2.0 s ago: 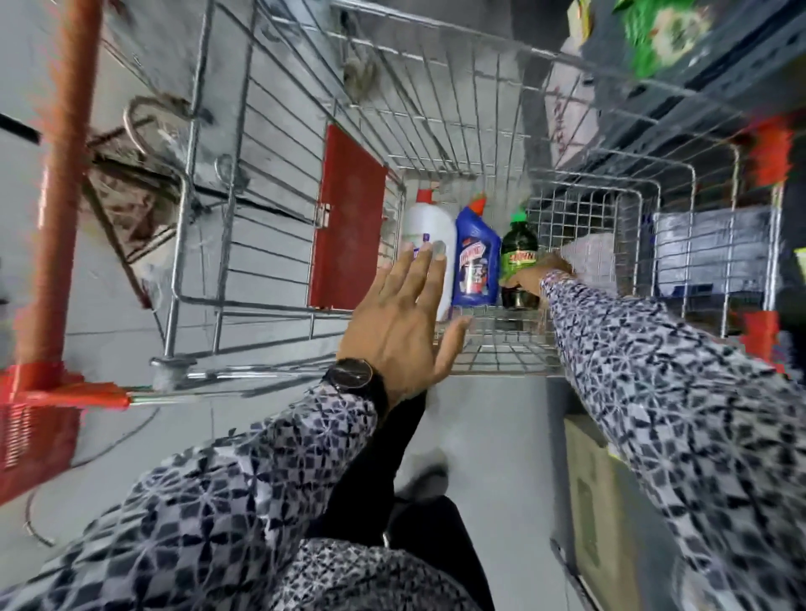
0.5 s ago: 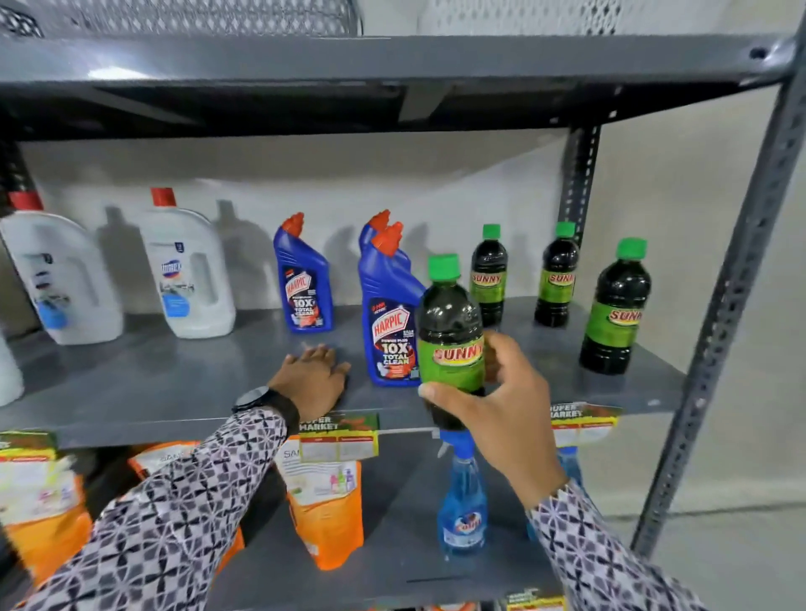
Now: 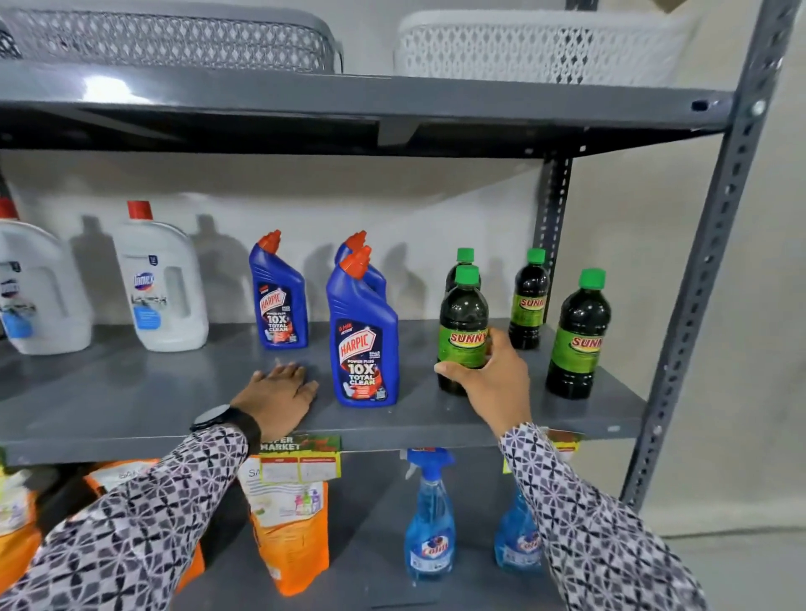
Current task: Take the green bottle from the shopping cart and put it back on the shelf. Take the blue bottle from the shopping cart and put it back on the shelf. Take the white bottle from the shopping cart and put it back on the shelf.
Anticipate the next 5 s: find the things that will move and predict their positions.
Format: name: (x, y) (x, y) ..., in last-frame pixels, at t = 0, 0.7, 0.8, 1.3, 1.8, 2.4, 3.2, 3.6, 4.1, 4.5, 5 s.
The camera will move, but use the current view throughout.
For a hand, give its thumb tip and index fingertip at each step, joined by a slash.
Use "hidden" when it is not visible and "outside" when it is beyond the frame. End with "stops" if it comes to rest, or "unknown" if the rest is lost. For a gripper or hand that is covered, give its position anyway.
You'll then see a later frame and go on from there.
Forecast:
blue Harpic bottle with red cap: outside outside outside outside outside outside (256, 397) (238, 330) (232, 320) stops
left hand: (301, 396)/(306, 373) outside outside outside outside outside (225, 444)/(224, 388) (216, 365)/(213, 335) (81, 440)/(52, 398) outside outside
right hand: (437, 367)/(470, 339) outside outside outside outside outside (273, 440)/(302, 399) (252, 358)/(272, 333) (173, 413)/(189, 373) outside outside

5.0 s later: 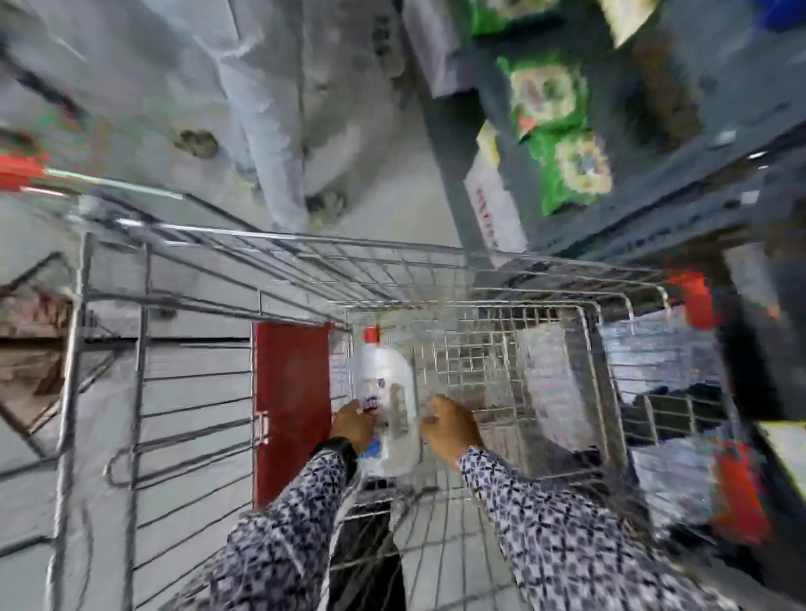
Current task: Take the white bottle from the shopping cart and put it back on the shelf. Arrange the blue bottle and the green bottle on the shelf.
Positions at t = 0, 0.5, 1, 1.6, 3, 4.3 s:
white Domex bottle with red cap: (385, 407) (393, 411) outside hidden hidden hidden
left hand: (369, 418)/(363, 413) (370, 430)/(380, 425) outside unknown
right hand: (425, 424)/(426, 417) (408, 404)/(421, 418) outside unknown

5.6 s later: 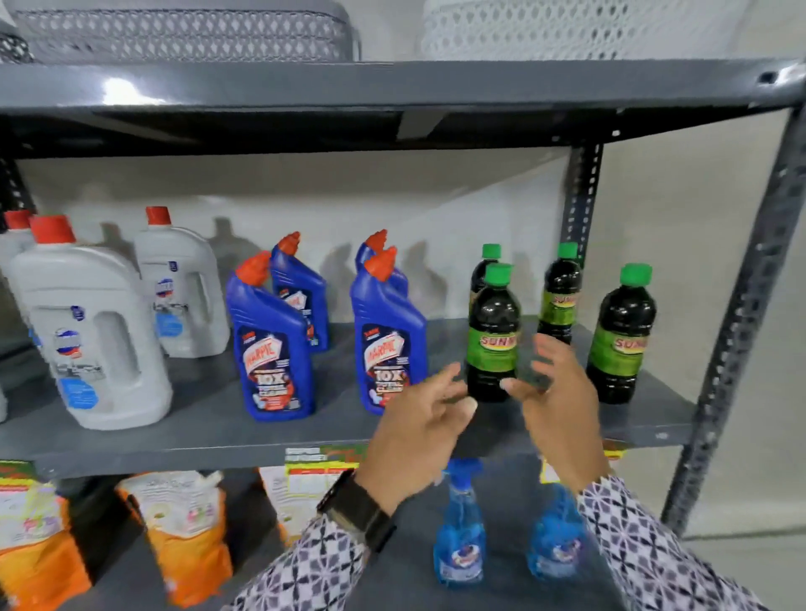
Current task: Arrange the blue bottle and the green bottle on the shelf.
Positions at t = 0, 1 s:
dark Sunny bottle with green cap and label: (492, 338) (523, 340)
left hand: (467, 401)/(462, 366) (529, 372)/(508, 336)
right hand: (506, 385)/(531, 343) (540, 393)/(543, 348)

